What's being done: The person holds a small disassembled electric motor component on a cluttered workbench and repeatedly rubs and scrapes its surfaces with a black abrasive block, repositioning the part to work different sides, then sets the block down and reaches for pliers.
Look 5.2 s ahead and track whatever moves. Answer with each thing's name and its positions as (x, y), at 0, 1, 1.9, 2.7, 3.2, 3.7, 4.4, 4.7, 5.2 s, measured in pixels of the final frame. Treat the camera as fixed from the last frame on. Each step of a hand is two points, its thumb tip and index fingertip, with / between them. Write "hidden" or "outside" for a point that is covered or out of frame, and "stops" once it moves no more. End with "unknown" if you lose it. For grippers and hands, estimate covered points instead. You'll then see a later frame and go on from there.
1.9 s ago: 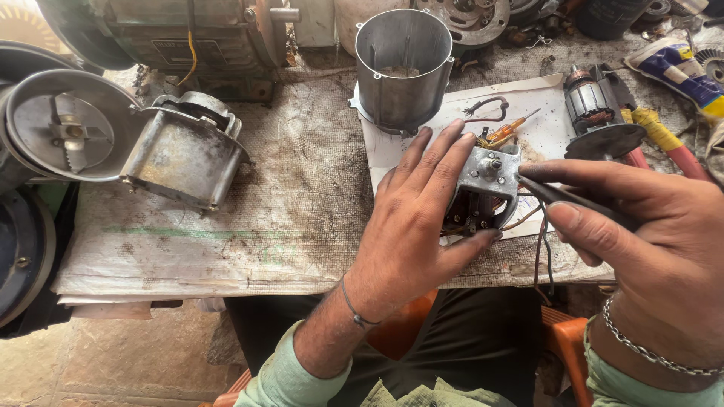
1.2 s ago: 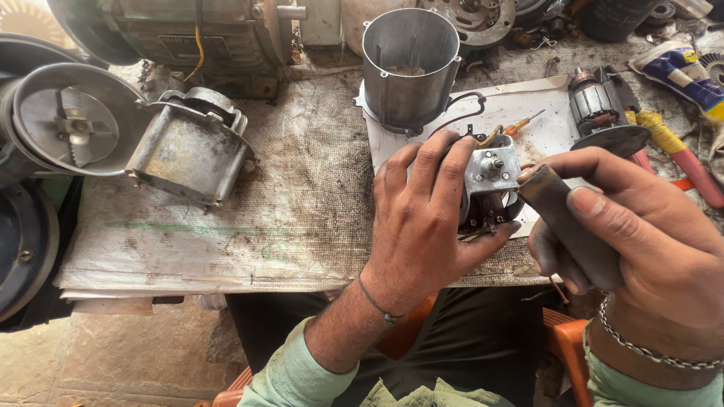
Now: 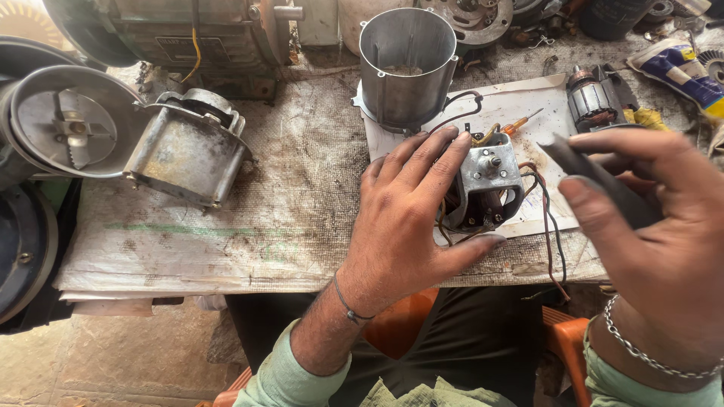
black abrasive block: (600, 184) (546, 204) (553, 201) (547, 202) (546, 207) (550, 187) (552, 194) (549, 199) (550, 191)
left hand: (488, 246)/(463, 132) (482, 239)/(463, 129) (475, 242)/(466, 134) (471, 241)/(462, 132) (472, 241)/(463, 132) (474, 242)/(462, 130) (504, 235)/(477, 132) (485, 237)/(473, 133) (487, 236)/(475, 131)
right hand: (562, 178)/(581, 136) (522, 197)/(524, 163) (518, 202)/(516, 169) (518, 205)/(514, 177) (512, 219)/(508, 185) (519, 195)/(516, 163) (525, 206)/(514, 176) (516, 210)/(509, 182) (520, 193)/(517, 164)

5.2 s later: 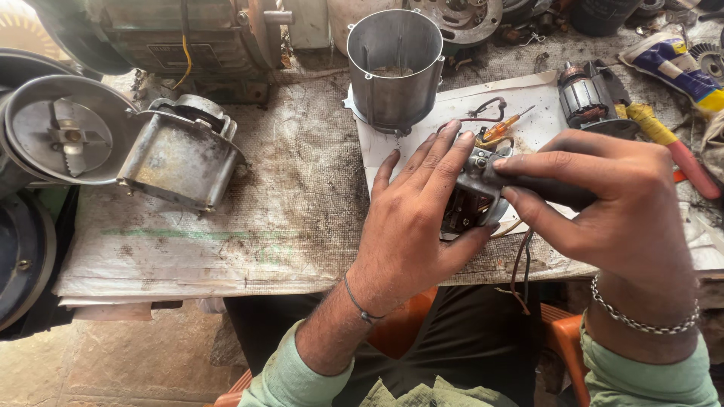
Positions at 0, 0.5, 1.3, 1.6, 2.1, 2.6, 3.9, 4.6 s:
black abrasive block: (543, 188) (544, 204) (540, 183) (542, 186) (541, 188) (538, 203) (534, 203) (529, 194)
left hand: (482, 234)/(466, 130) (481, 237)/(466, 131) (476, 234)/(459, 133) (477, 228)/(460, 132) (477, 229)/(460, 132) (479, 226)/(460, 140) (462, 227)/(463, 138) (465, 218)/(461, 145)
right hand: (514, 191)/(510, 161) (511, 216)/(496, 185) (512, 185)/(510, 156) (518, 192)/(511, 163) (512, 193)/(510, 163) (505, 211)/(498, 180) (499, 207)/(492, 174) (499, 196)/(494, 165)

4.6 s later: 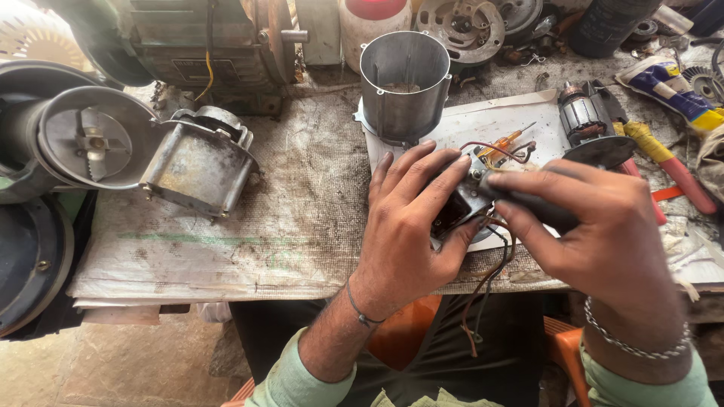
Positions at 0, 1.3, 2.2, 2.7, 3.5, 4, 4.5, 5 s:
left hand: (469, 228)/(465, 158) (469, 224)/(467, 156) (472, 224)/(468, 161) (469, 218)/(459, 151) (460, 216)/(462, 149) (459, 214)/(448, 175) (491, 241)/(437, 167) (485, 225)/(444, 168)

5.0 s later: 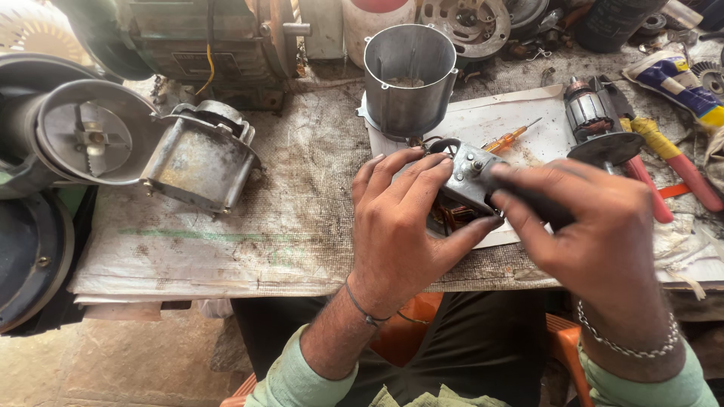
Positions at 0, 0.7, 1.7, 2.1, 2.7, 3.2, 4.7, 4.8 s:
black abrasive block: (529, 198) (515, 205) (526, 212) (531, 204) (530, 209) (534, 203) (540, 210) (537, 215)
right hand: (498, 197)/(498, 166) (497, 205)/(497, 177) (497, 214)/(491, 183) (499, 207)/(494, 177) (501, 211)/(495, 182) (504, 206)/(501, 178) (510, 213)/(504, 183) (513, 220)/(506, 189)

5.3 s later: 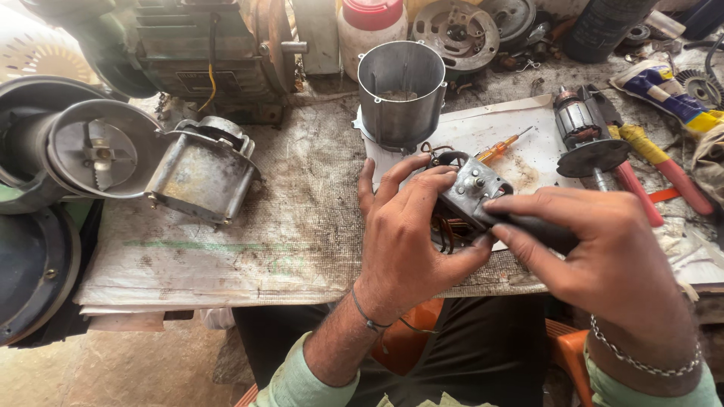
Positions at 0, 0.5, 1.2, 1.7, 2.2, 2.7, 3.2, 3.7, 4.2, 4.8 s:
black abrasive block: (531, 228) (532, 210) (526, 217) (523, 230) (526, 226) (523, 218) (523, 233) (526, 217) (529, 202) (529, 208)
right hand: (497, 236)/(489, 205) (512, 211)/(514, 180) (505, 219)/(498, 190) (496, 233)/(487, 203) (496, 236)/(490, 205) (503, 218)/(499, 186) (495, 237)/(490, 204) (508, 220)/(501, 193) (506, 204)/(506, 172) (508, 210)/(504, 179)

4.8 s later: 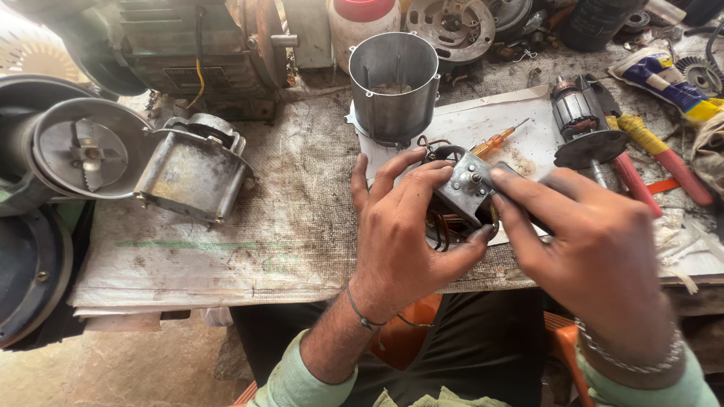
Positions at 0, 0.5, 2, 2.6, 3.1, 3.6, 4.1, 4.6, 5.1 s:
small electric motor with metal bracket and wires: (465, 191) (469, 195) (465, 197) (448, 197) (439, 196) stops
black abrasive block: (526, 201) (519, 185) (521, 193) outside outside (605, 120) (559, 155) (523, 181) (523, 181)
dirty beige rag: (708, 148) (708, 148) (708, 148) (708, 148) (708, 148) (708, 148) (708, 148) (708, 148) outside
left hand: (481, 236)/(449, 173) (485, 241)/(455, 178) (482, 241)/(456, 181) (464, 234)/(430, 176) (449, 235)/(423, 176) (449, 236)/(424, 176) (446, 234)/(421, 176) (444, 235)/(419, 177) (450, 234)/(420, 175)
right hand: (505, 204)/(501, 173) (503, 204)/(499, 170) (507, 218)/(498, 181) outside outside (601, 157)/(603, 89) (532, 195)/(494, 140) (590, 179)/(596, 131) (687, 155)/outside

